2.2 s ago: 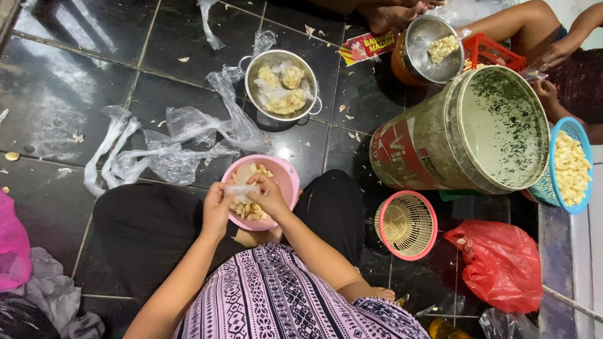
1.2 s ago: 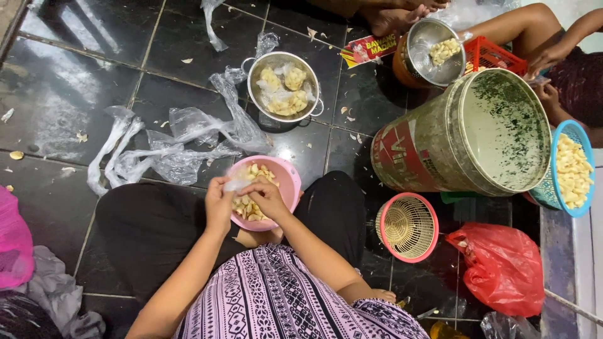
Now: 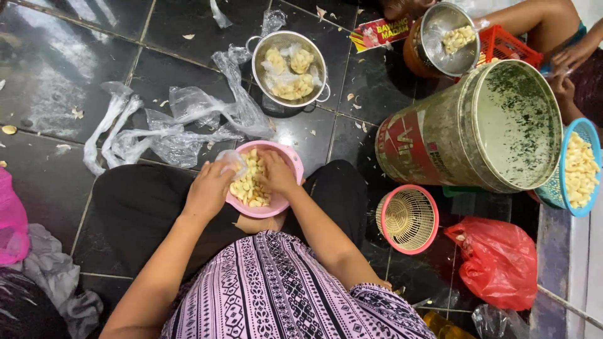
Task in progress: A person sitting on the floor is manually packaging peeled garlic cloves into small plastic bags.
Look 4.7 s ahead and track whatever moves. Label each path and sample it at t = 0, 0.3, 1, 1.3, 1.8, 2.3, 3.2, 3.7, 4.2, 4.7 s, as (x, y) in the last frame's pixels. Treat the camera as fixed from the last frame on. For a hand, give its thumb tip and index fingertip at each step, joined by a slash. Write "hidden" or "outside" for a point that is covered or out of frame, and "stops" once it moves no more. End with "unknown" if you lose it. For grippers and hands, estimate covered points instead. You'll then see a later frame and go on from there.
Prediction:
small clear plastic bag: (231, 163) (224, 162) (214, 146) (229, 159) (238, 171) (242, 174) (256, 181) (254, 181) (257, 180) (249, 174)
handful of peeled garlic cloves: hidden hidden hidden hidden hidden (268, 180) (261, 176) (263, 176) (280, 172) hidden
left hand: (231, 182)/(232, 177) (228, 182)/(226, 172) (221, 165)/(217, 152) (233, 174)/(234, 166) (235, 184)/(241, 176) (240, 187)/(239, 184) (254, 195)/(254, 190) (254, 195)/(255, 191) (258, 195)/(258, 190) (248, 190)/(249, 184)
right hand: (257, 179)/(258, 154) (270, 194)/(272, 186) (261, 180)/(259, 165) (244, 198)/(253, 172) (256, 184)/(255, 173) (266, 161)/(259, 170) (266, 158)/(266, 166) (277, 158)/(268, 163) (291, 148)/(286, 152) (259, 173)/(262, 171)

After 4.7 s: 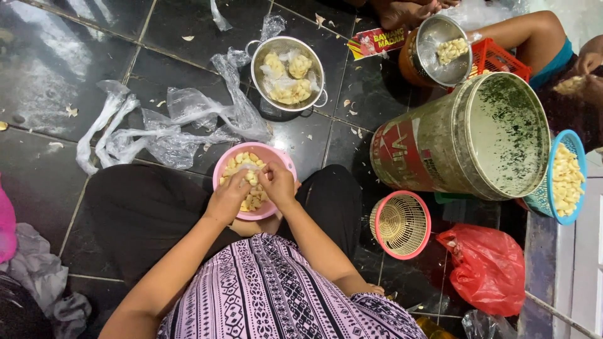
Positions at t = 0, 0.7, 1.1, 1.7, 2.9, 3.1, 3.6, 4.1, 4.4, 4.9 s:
left hand: (248, 192)/(249, 187) (249, 190)/(248, 183) (248, 192)/(248, 188) (246, 185)/(244, 179) (251, 195)/(252, 189) (252, 195)/(252, 192) (253, 194)/(253, 192) (249, 189)/(248, 183) (246, 184)/(245, 179) (263, 200)/(253, 156)
right hand: (259, 175)/(262, 174) (260, 170)/(264, 171) (263, 160)/(249, 164) (248, 201)/(258, 172) (277, 155)/(267, 157) (273, 156)/(266, 158) (274, 161)/(258, 170) (259, 188)/(254, 174) (291, 153)/(286, 159) (254, 189)/(257, 183)

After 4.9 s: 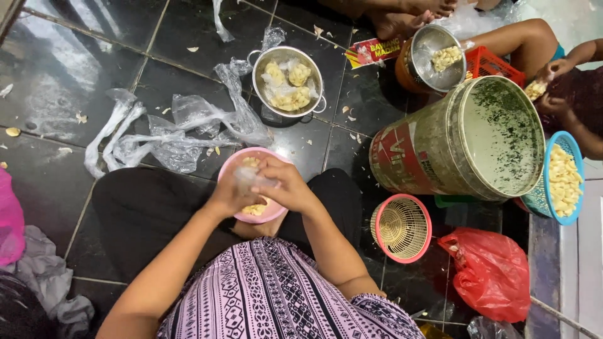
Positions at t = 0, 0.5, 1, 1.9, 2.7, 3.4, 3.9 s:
small clear plastic bag: (248, 179) (255, 203) (265, 195) (250, 179) (253, 200) (242, 203) (215, 172)
left hand: (264, 204)/(254, 161) (262, 194)/(266, 206) (253, 209)/(245, 183) (251, 198)/(242, 199) (242, 202)/(248, 197) (240, 192)/(238, 183) (222, 171)/(231, 175)
right hand: (255, 192)/(257, 187) (316, 184)/(327, 160) (274, 187)/(278, 185) (254, 199)/(258, 192) (254, 194)/(254, 191) (249, 190)/(245, 181) (256, 198)/(257, 194)

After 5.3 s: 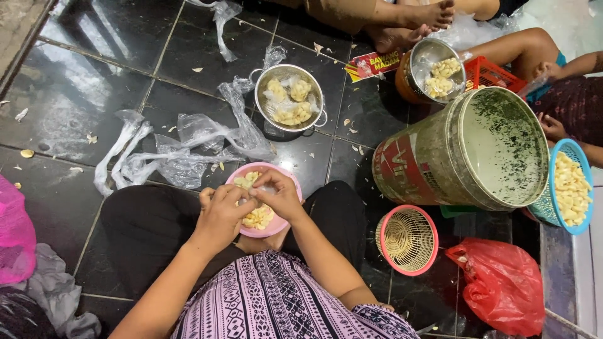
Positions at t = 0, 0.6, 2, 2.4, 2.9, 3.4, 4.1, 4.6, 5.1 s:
small clear plastic bag: (244, 187) (250, 195) (239, 202) (260, 195) (272, 94) stops
small clear plastic bag: hidden hidden hidden hidden hidden hidden (240, 201) (256, 184) (250, 198)
bunch of clear plastic bags: (164, 154) (164, 154) (164, 154) (164, 154) (164, 154) (164, 154) (140, 157) (144, 162) (144, 162)
left hand: (244, 210)/(254, 206) (239, 202)/(246, 193) (245, 198)/(245, 197) (210, 172)/(208, 166) (220, 172)/(220, 167) (253, 199)/(258, 197) (185, 145)/(193, 156) (277, 221)/(263, 195) (260, 207)/(256, 198)
right hand: (249, 195)/(253, 185) (243, 203)/(244, 185) (244, 203)/(237, 195) (262, 181)/(262, 176) (280, 156)/(285, 143) (257, 158)/(259, 155) (276, 213)/(272, 218) (266, 185)/(263, 192) (262, 191)/(274, 192)

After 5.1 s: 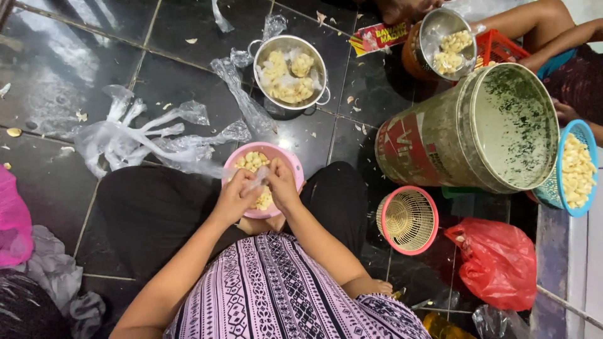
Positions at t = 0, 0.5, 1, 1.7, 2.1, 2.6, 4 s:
small clear plastic bag: (249, 180) (252, 184) (253, 182) (247, 182) (245, 184) (254, 174) (238, 173)
left hand: (259, 190)/(255, 180) (246, 193)/(243, 183) (251, 193)/(249, 189) (239, 187)/(238, 181) (233, 184)/(232, 179) (248, 188)/(252, 182) (239, 188)/(242, 181)
right hand: (261, 173)/(273, 175) (259, 183)/(264, 178) (262, 182)/(267, 176) (254, 190)/(257, 174) (256, 191)/(257, 173) (256, 190)/(256, 178) (253, 212)/(256, 188)

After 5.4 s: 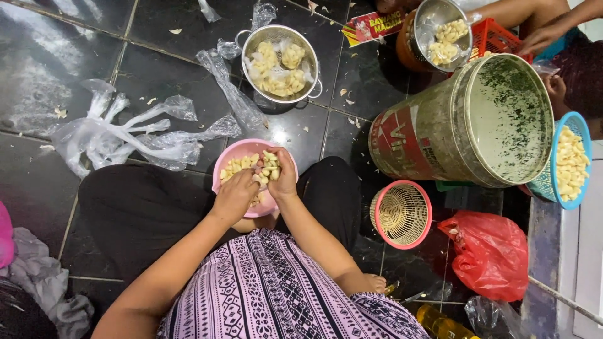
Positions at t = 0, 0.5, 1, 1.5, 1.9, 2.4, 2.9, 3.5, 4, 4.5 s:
small clear plastic bag: (254, 176) (256, 177) (252, 179) (243, 185) (237, 191) (236, 191) (238, 179) (246, 171) (247, 161) (249, 165)
handful of peeled garlic cloves: (269, 167) (269, 169) (262, 174) (250, 183) hidden hidden hidden hidden hidden hidden
left hand: (259, 190)/(255, 188) (256, 190)/(256, 184) (251, 191)/(252, 186) (244, 199)/(242, 193) (236, 209)/(236, 204) (235, 211)/(237, 203) (235, 194)/(239, 184) (241, 179)/(243, 176) (239, 172)/(240, 171) (241, 183)/(247, 180)
right hand: (282, 151)/(271, 150) (278, 153)/(275, 161) (273, 153)/(266, 156) (265, 155)/(256, 168) (253, 162)/(243, 174) (248, 173)/(237, 174) (251, 177)/(251, 170) (254, 159)/(253, 155) (258, 182)/(256, 169) (265, 186)/(261, 184)

